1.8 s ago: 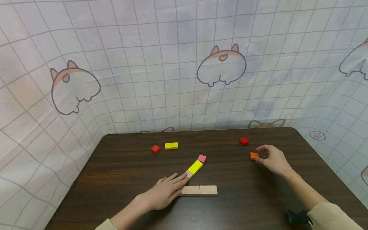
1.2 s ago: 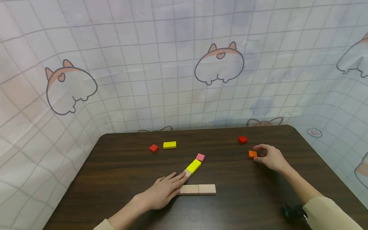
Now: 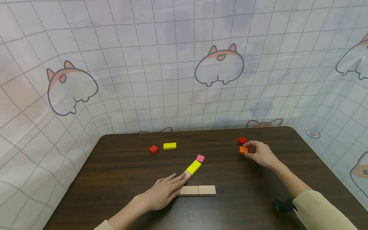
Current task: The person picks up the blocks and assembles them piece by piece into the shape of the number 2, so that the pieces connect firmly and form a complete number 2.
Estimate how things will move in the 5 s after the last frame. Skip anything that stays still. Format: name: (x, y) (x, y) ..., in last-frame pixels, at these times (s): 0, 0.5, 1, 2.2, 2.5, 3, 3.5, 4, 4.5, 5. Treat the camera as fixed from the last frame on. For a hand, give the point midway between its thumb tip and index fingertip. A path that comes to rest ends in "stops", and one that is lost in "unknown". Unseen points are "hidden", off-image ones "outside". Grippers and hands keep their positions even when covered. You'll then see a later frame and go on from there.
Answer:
small orange block: (244, 150) (227, 148) (215, 148) (204, 150) (203, 150) stops
right hand: (240, 149) (225, 147) (214, 148) (203, 149) stops

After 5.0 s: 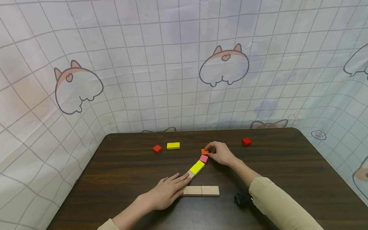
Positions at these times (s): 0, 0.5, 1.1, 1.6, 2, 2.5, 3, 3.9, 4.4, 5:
small red block: (246, 142) (246, 142) (246, 142) (246, 142) (246, 141) (246, 142) (245, 142) (232, 139) (222, 140) (213, 139)
right hand: (206, 151) (214, 148) (240, 140) (245, 139) (243, 139) (243, 140) (242, 141) (229, 139) (220, 139) (212, 139)

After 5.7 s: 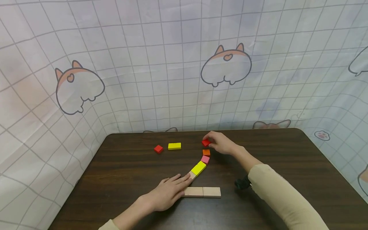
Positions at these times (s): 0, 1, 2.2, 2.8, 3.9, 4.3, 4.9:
right hand: (205, 142) (203, 143) (204, 144) (205, 144) (203, 156) stops

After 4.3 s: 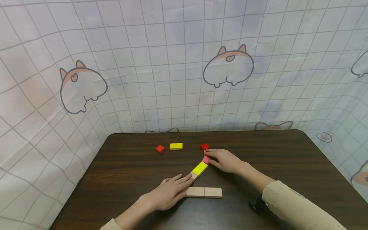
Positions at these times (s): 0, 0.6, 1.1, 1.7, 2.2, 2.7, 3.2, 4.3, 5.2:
yellow rectangular block: (176, 146) (176, 146) (176, 146) (176, 146) (177, 146) (176, 146) (177, 146) (184, 146) (191, 143)
left hand: (191, 183) (189, 175) (180, 156) (176, 146) (175, 143) (176, 144) (176, 145) (183, 145) (190, 142)

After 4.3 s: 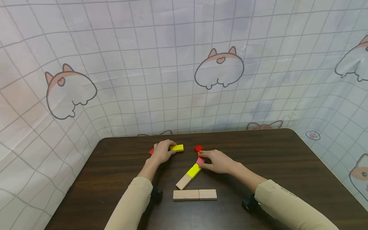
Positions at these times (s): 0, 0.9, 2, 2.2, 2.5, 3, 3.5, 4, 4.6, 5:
yellow rectangular block: (178, 148) (185, 145) (188, 146) stops
left hand: (176, 147) (183, 144) (186, 145) (186, 145) (187, 145) (187, 145) (185, 144) (169, 142) (155, 148) (154, 151)

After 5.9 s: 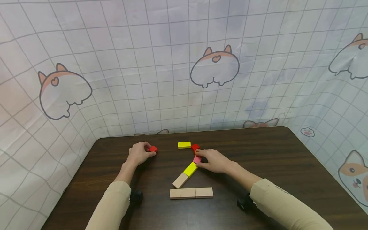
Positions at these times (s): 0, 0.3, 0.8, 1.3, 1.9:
small red block: (153, 149) (159, 147) (167, 146) (171, 146) (173, 147)
left hand: (154, 149) (160, 147) (167, 146) (172, 146) (174, 147)

